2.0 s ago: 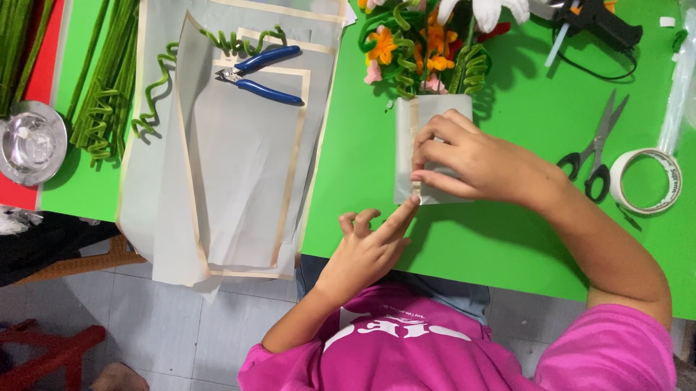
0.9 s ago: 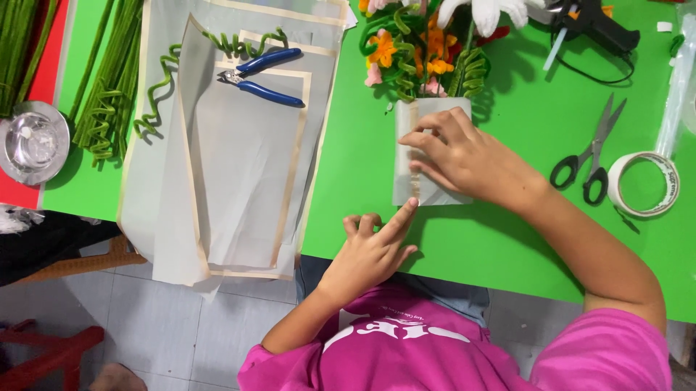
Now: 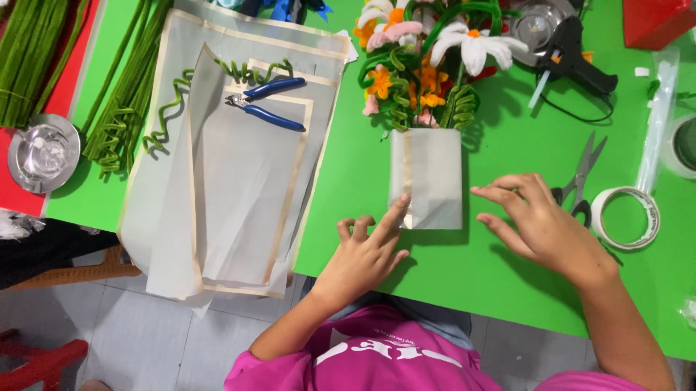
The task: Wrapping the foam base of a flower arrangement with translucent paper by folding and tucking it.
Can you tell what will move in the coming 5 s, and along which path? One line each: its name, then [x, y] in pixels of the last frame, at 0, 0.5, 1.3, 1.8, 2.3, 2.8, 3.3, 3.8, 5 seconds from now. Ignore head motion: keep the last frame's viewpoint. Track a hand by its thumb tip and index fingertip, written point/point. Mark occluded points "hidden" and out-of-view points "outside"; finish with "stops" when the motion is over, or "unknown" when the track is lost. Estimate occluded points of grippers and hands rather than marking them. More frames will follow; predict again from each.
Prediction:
flower arrangement with paper-wrapped foam base: [425, 139] [425, 139] [430, 45] [433, 60] [429, 62] [428, 68] [428, 72] [418, 115] [412, 138]
left hand: [405, 252]/[398, 222] [366, 222]/[377, 192] [365, 162]/[360, 105] [371, 161]/[379, 128] [368, 137]/[381, 129] [368, 135]/[397, 135] [382, 141]/[401, 144] [347, 186]/[393, 185] [348, 192]/[379, 185]
right hand: [483, 223]/[477, 188] [458, 210]/[458, 194] [473, 130]/[502, 102] [472, 136]/[503, 117] [469, 137]/[487, 124] [464, 145]/[476, 132] [461, 149]/[467, 146] [448, 205]/[452, 191] [449, 204]/[432, 195]

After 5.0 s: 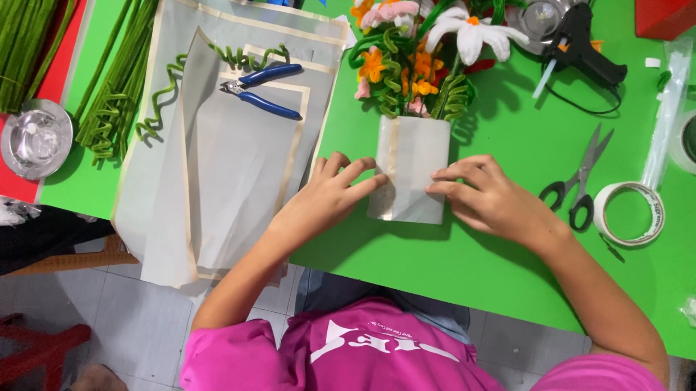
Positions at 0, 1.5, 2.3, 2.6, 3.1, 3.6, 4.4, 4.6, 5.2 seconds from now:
left hand: [348, 184]/[379, 178] [370, 194]/[387, 183] [374, 196]/[387, 185] [373, 195]/[386, 188] [385, 201]/[390, 192] [382, 204]/[391, 191] [381, 199]/[383, 183] [385, 198]/[390, 178] [393, 196]/[396, 176]
right hand: [451, 198]/[433, 189] [443, 204]/[429, 186] [437, 204]/[428, 187] [432, 202]/[428, 186] [428, 202]/[430, 189] [430, 202]/[430, 195] [423, 197]/[421, 181] [433, 199]/[415, 192] [429, 195]/[402, 186]

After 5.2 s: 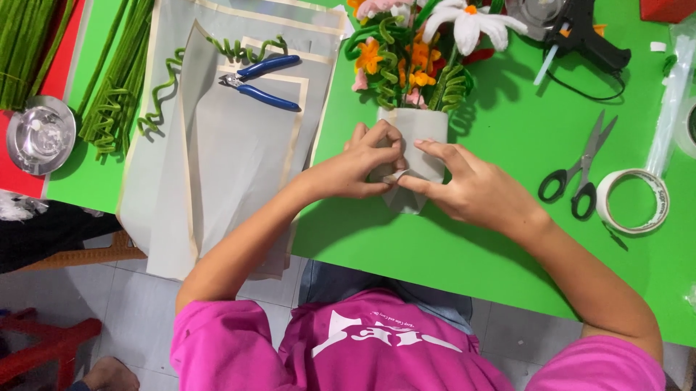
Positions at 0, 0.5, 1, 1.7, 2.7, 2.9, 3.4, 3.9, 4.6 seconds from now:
left hand: [394, 187]/[397, 167] [391, 189]/[396, 167] [394, 194]/[400, 158] [388, 193]/[390, 174] [374, 202]/[408, 188] [379, 198]/[400, 185] [377, 198]/[407, 181] [378, 200]/[405, 182] [368, 197]/[399, 176]
right hand: [430, 185]/[403, 177] [429, 187]/[396, 184] [426, 188]/[398, 172] [425, 188]/[406, 172] [422, 187]/[399, 162] [419, 190]/[397, 151] [432, 181]/[417, 141] [439, 181]/[421, 161] [437, 186]/[417, 164]

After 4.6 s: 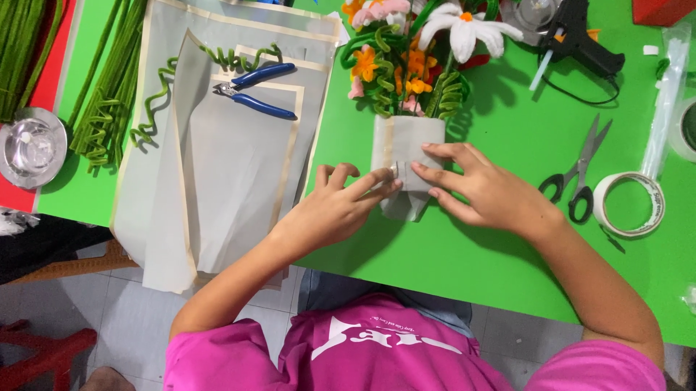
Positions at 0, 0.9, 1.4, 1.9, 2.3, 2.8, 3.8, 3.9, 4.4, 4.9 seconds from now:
left hand: [364, 205]/[395, 184] [368, 202]/[398, 183] [372, 207]/[408, 188] [373, 207]/[410, 185] stops
right hand: [434, 193]/[413, 172] [431, 191]/[405, 168] [430, 192]/[404, 169] [440, 191]/[426, 169] [561, 99]/[557, 77] outside outside outside outside outside

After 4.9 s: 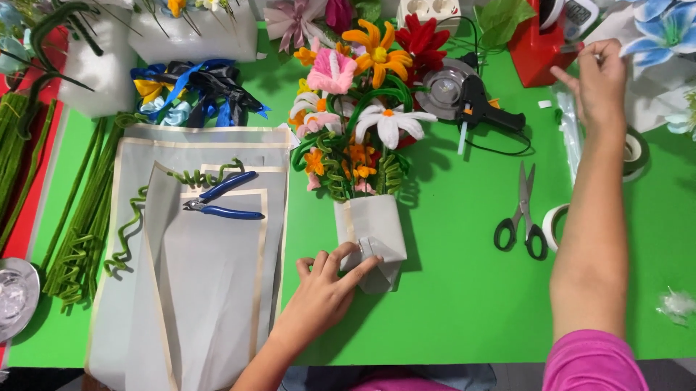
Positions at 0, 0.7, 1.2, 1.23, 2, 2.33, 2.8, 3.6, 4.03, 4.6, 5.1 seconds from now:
piece of clear tape: [572, 48] [554, 84] [460, 141] [443, 157] [392, 221] [379, 212] [368, 211] [367, 226] [368, 221] [362, 234] [363, 242]
right hand: [581, 55]/[585, 60] [555, 83]/[560, 78] [456, 143]/[455, 142] [442, 159]/[441, 156] [394, 225]/[375, 219] [375, 217]/[374, 205] [363, 220]/[368, 206] [358, 230]/[369, 222] [362, 217]/[368, 209] [371, 233]/[348, 214] [377, 257]/[346, 232]

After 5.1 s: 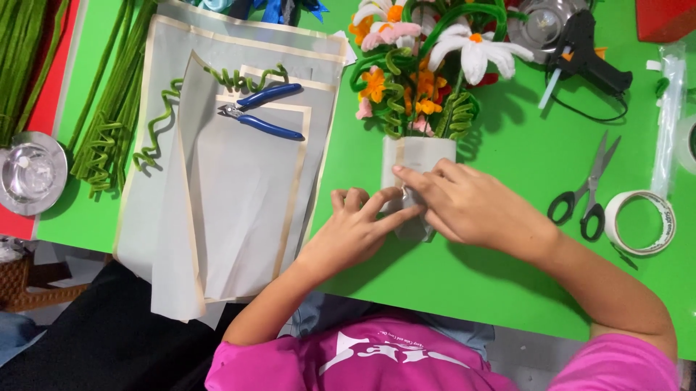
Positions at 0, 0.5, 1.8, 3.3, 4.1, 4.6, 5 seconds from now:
piece of clear tape: hidden hidden hidden outside [601, 116] [431, 186] [421, 191]
right hand: [426, 203]/[399, 170] [567, 117]/[572, 56] outside outside [639, 94]/[626, 83] [485, 188]/[442, 181] [468, 181]/[435, 184]

